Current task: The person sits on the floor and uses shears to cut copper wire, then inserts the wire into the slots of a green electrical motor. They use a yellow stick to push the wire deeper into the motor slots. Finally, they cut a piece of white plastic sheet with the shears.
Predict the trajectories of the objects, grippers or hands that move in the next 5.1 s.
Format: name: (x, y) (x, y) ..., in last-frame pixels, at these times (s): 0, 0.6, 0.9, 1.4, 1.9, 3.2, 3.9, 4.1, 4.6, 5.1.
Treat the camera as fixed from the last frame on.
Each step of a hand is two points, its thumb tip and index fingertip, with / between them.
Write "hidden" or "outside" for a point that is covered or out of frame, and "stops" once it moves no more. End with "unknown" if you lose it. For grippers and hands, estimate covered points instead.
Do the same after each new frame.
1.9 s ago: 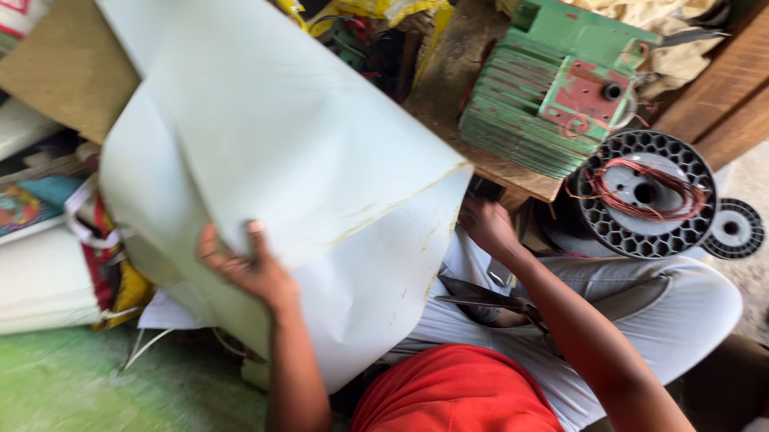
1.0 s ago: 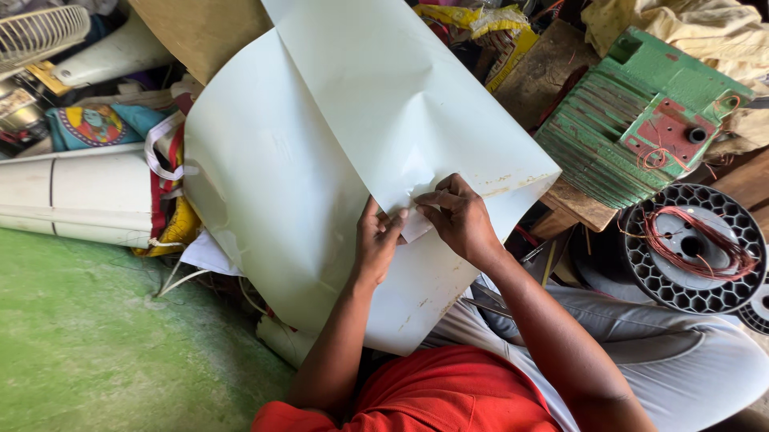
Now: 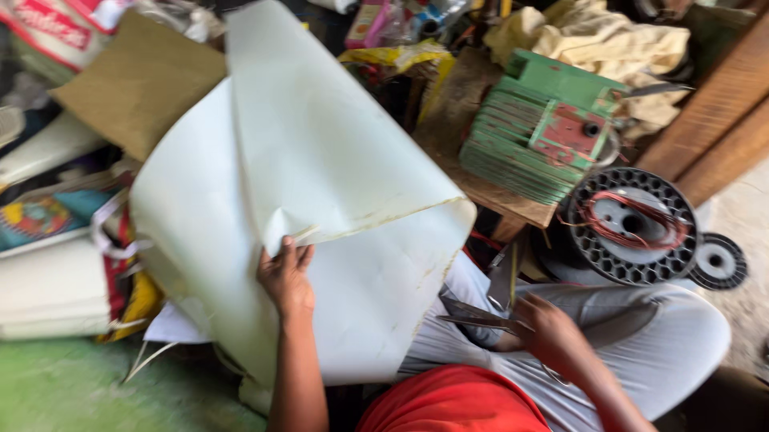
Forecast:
large white plastic sheet: (300, 198) (311, 207) (298, 219) (299, 218) (307, 213) (302, 222) stops
large metal shears: (499, 323) (514, 334) (544, 328) (416, 278) (410, 265) (411, 265) (406, 262) (405, 263) (407, 265) (419, 269)
small folded white plastic strip: (303, 234) (364, 231) (371, 233) (408, 217) (405, 231) (409, 234) (417, 233) (418, 234) (416, 236) (419, 243)
left hand: (289, 238)/(285, 235) (341, 243)/(342, 241) (337, 249)/(341, 247) (348, 245)/(349, 239) (354, 245)/(359, 244) (353, 248)/(357, 240) (356, 250)/(364, 252) (356, 250)/(365, 255) (359, 251)/(365, 250) (360, 252)/(359, 242)
right hand: (511, 323)/(512, 308) (547, 370)/(531, 317) (562, 384)/(552, 314) (435, 313)/(429, 284) (426, 301)/(427, 270) (421, 309)/(431, 264) (416, 309)/(427, 261) (417, 312)/(427, 261) (418, 315)/(426, 262) (434, 322)/(437, 269)

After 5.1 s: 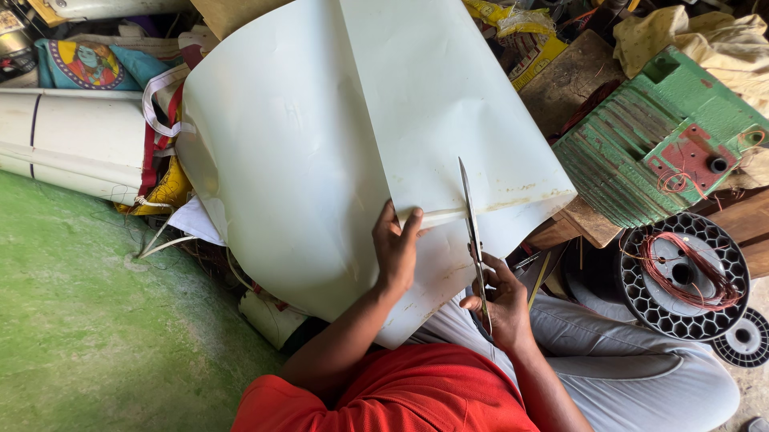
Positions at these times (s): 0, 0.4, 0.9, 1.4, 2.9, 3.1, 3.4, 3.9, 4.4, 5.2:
large white plastic sheet: (367, 156) (361, 154) (360, 161) (359, 160) (613, 20) outside outside (719, 185) (666, 169) (650, 176)
large metal shears: (476, 250) (472, 268) (469, 259) (468, 255) hidden hidden hidden (590, 367) (520, 318) (523, 288)
small folded white plastic strip: (440, 216) (440, 325) stops
left hand: (417, 209)/(415, 198) (399, 170)/(394, 171) (401, 174)/(391, 177) (402, 181)/(394, 187) outside outside outside (531, 104)/(516, 74) (518, 148)/(502, 117) (510, 162)/(495, 133)
right hand: (462, 304)/(476, 253) (462, 321)/(476, 273) (469, 316)/(473, 270) (461, 304)/(477, 273) unknown

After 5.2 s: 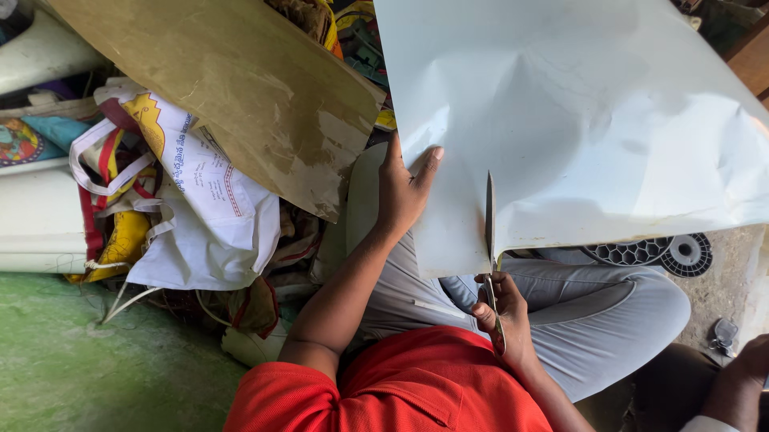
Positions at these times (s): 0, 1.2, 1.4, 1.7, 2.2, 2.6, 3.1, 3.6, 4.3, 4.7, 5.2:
large white plastic sheet: (565, 132) (580, 133) (581, 121) (583, 126) (568, 121) (553, 120) (552, 125) (557, 122) (557, 125) (553, 127) (560, 125)
large metal shears: (491, 264) (486, 268) (488, 263) (490, 255) (489, 241) (485, 240) (483, 241) (481, 241) (483, 231) stops
left hand: (440, 151)/(420, 128) (447, 176)/(424, 142) (448, 172)/(428, 142) (448, 172)/(427, 144) (443, 171)/(422, 145) (437, 177)/(417, 155) (438, 183)/(421, 166) (432, 180)/(414, 160) (437, 183)/(419, 164) (433, 152)/(416, 136) (438, 152)/(419, 137)
right hand: (473, 309)/(479, 281) (473, 308)/(474, 264) (469, 305)/(470, 270) (470, 298)/(473, 261) (467, 296)/(475, 258) (465, 288)/(471, 249) (463, 286)/(470, 258) (468, 293)/(475, 253) (467, 290)/(477, 249) (473, 287)/(479, 246) (466, 281)/(477, 246)

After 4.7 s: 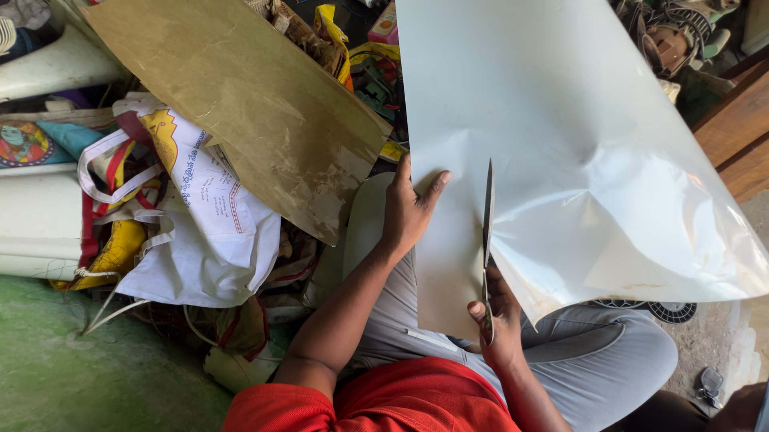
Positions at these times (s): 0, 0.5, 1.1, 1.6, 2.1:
large white plastic sheet: (559, 162) (564, 162) (563, 166) (566, 171) (568, 179)
large metal shears: (485, 254) (484, 250) (483, 240) stops
left hand: (448, 173)/(432, 157) (451, 174)/(433, 159) (452, 181)/(433, 162) (455, 193)/(437, 172) (456, 207)/(439, 192)
right hand: (472, 306)/(478, 269) (465, 300)/(475, 269) (467, 288)/(473, 258) (469, 284)/(474, 254) (472, 284)/(476, 255)

